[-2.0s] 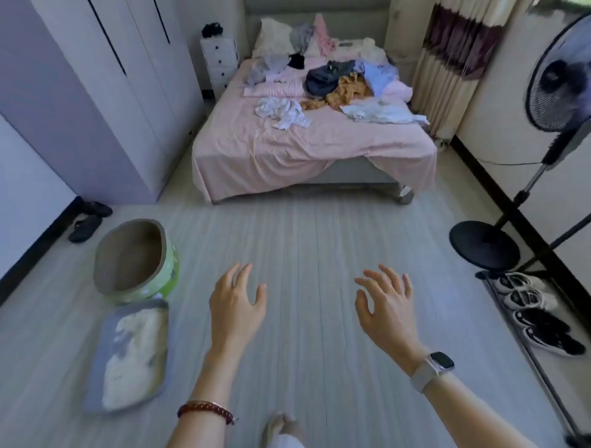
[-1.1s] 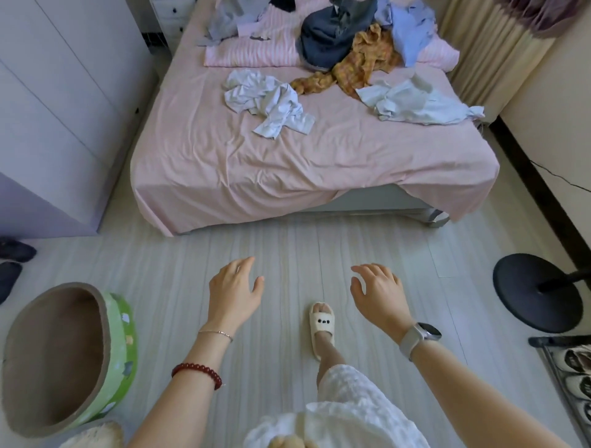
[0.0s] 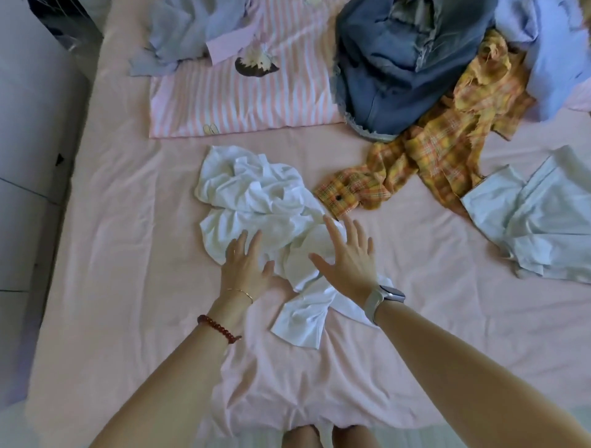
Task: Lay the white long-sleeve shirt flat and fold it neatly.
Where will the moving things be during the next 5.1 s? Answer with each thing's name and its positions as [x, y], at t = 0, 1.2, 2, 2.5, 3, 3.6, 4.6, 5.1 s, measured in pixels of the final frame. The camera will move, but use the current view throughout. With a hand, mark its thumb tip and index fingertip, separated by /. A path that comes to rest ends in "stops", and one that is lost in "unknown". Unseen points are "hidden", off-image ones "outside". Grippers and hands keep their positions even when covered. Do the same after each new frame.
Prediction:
white long-sleeve shirt: [282, 226] [285, 273] [285, 284] [274, 278] [297, 283] [411, 245] [443, 261] hidden
left hand: [270, 258]/[255, 228] [254, 301]/[246, 312] [255, 273]/[248, 254] [298, 291]/[321, 287] [298, 248]/[290, 248] [402, 215]/[406, 207] [396, 139]/[356, 142] unknown
right hand: [312, 252]/[326, 214] [332, 298]/[334, 294] [323, 302]/[325, 277] [338, 326]/[330, 321] [374, 244]/[368, 240] outside outside unknown

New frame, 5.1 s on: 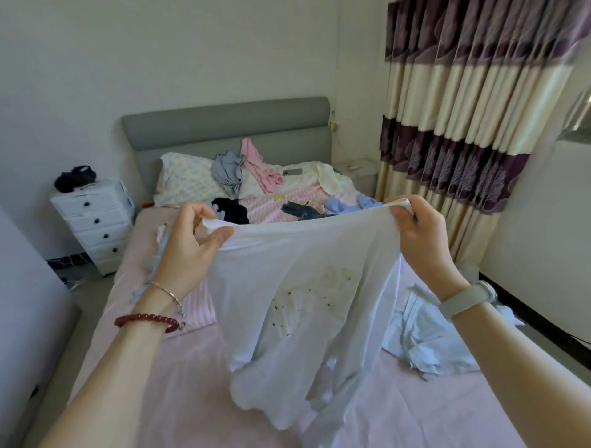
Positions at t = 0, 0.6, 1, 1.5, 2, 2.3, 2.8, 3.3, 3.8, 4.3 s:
white long-sleeve shirt: [305, 314] outside outside outside outside outside [204, 447] outside [223, 414] [250, 383]
left hand: [228, 226]/[215, 216] outside unknown
right hand: [396, 203]/[383, 202] outside [548, 445]/outside outside outside [232, 316]/[238, 307] [255, 369]/[260, 356] [321, 395]/[323, 402] [350, 398]/[353, 404] [393, 331]/[398, 330]

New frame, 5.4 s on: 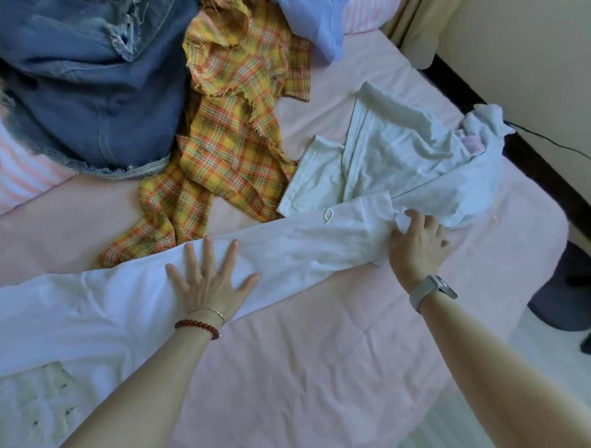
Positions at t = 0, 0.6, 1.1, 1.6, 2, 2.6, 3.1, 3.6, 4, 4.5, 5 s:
white long-sleeve shirt: [74, 369] outside outside outside outside outside outside outside outside outside outside
left hand: [257, 271]/[233, 237] outside outside outside outside outside outside outside outside outside outside
right hand: [399, 225]/[407, 210] outside outside outside outside outside outside outside outside outside outside

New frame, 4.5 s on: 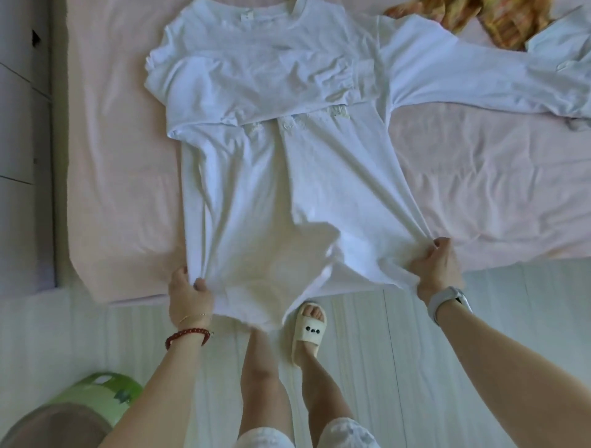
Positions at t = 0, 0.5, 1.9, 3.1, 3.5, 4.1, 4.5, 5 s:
white long-sleeve shirt: [286, 152] [289, 150] [285, 144] [266, 118] [270, 84] [272, 116] [274, 114] [278, 122]
left hand: [197, 278]/[187, 269] [229, 273]/[227, 278] [239, 262]/[235, 257] [177, 62]/[174, 71] [208, 16]/[193, 37] [222, 122]/[215, 95] [206, 115]/[207, 132] [226, 102]/[204, 67]
right hand: [425, 256]/[433, 245] [394, 260]/[393, 265] [347, 233]/[348, 222] [339, 78]/[351, 78] [394, 53]/[395, 56] [334, 111]/[337, 91] [352, 106]/[353, 98] [339, 108]/[340, 89]

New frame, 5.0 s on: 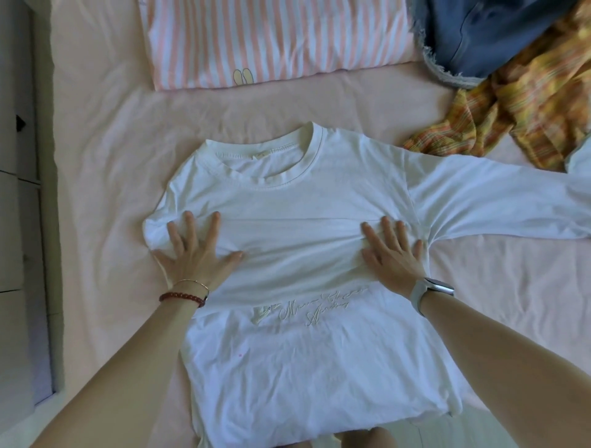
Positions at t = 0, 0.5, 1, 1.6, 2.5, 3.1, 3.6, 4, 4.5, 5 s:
white long-sleeve shirt: [305, 286] [345, 264] [410, 230] [403, 280] [294, 295] [303, 290] [296, 266] [313, 329] [310, 346] [313, 354]
left hand: [241, 249]/[213, 212] [475, 245]/[478, 202] [504, 246]/[496, 215] [424, 178]/[426, 198] [181, 347]/[185, 341] [223, 234]/[195, 203] [187, 166]/[182, 176] [171, 271]/[176, 259] outside/[232, 447] [224, 309]/[208, 282]
right hand: [367, 247]/[366, 221] [586, 246]/[586, 240] outside [513, 245]/[489, 227] [366, 309]/[346, 276] [374, 227]/[370, 208] [350, 146]/[355, 142] [402, 211]/[394, 206] [446, 383]/[415, 363] [380, 277]/[373, 247]

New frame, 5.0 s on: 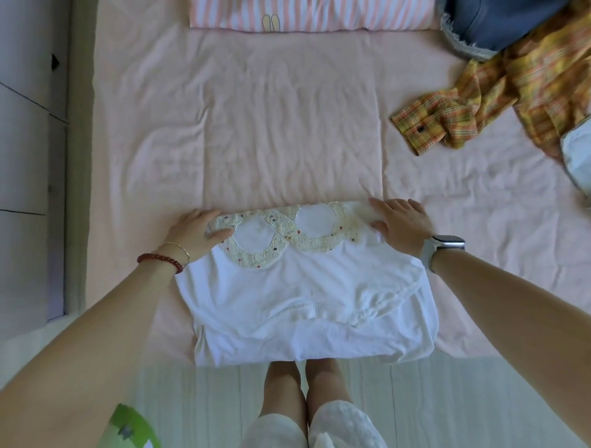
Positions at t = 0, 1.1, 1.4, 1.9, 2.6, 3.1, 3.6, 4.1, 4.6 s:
white long-sleeve shirt: [305, 282] [307, 148] [302, 170] [299, 175] [297, 178] [298, 179] [295, 173] stops
left hand: [231, 229]/[219, 207] [180, 96]/[183, 75] [172, 221]/[194, 205] [182, 163]/[179, 174] [192, 111]/[190, 112] [141, 112]/[154, 124] [151, 125]/[159, 135] [163, 185]/[161, 195] [169, 203]/[161, 204]
right hand: [373, 218]/[371, 193] [433, 92]/[436, 78] [404, 238]/[397, 218] [354, 195]/[357, 172] [376, 139]/[382, 117] [278, 143]/[278, 122] [278, 142]/[279, 119] [212, 149]/[205, 127] [212, 158]/[209, 135]

